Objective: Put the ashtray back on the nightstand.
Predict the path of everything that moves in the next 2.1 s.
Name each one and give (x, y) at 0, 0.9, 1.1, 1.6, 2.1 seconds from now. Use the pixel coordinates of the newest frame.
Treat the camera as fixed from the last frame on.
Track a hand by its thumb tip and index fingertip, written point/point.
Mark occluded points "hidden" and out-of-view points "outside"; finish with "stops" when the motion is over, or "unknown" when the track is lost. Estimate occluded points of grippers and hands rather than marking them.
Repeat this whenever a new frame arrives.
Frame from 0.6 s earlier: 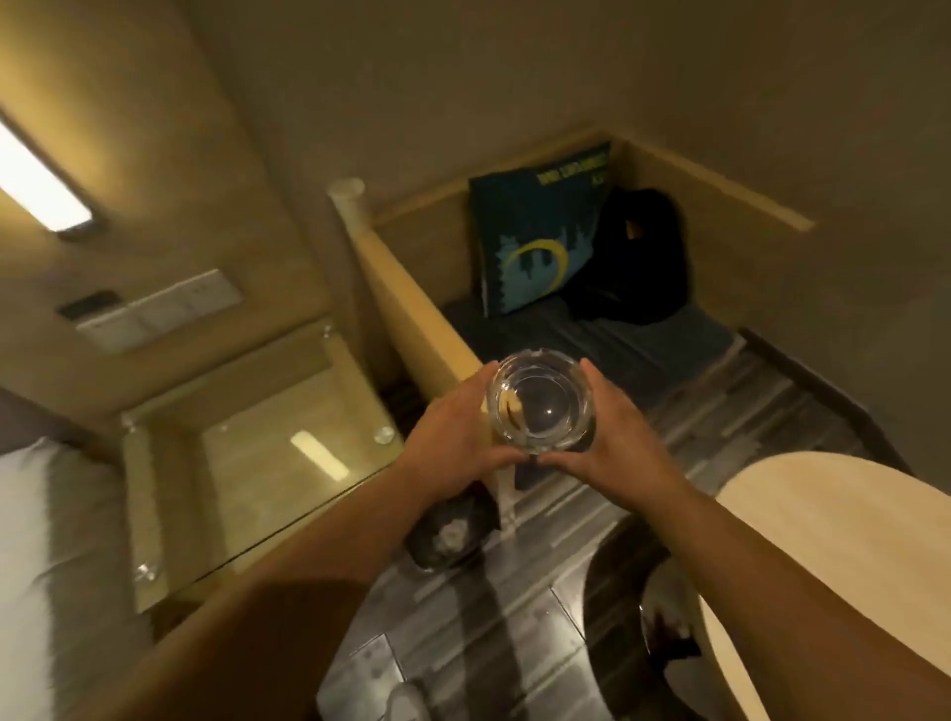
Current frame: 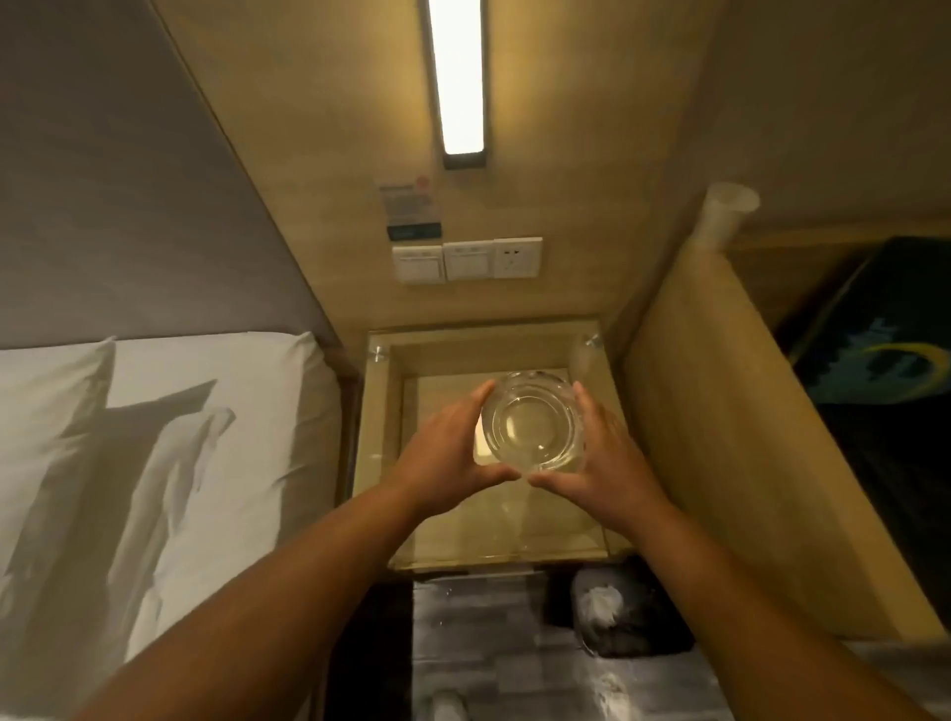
round clear glass ashtray: (532, 424) (378, 342) stops
left hand: (522, 473)/(491, 377) (384, 363)/(362, 322) stops
right hand: (522, 478)/(575, 376) (381, 372)/(397, 316) stops

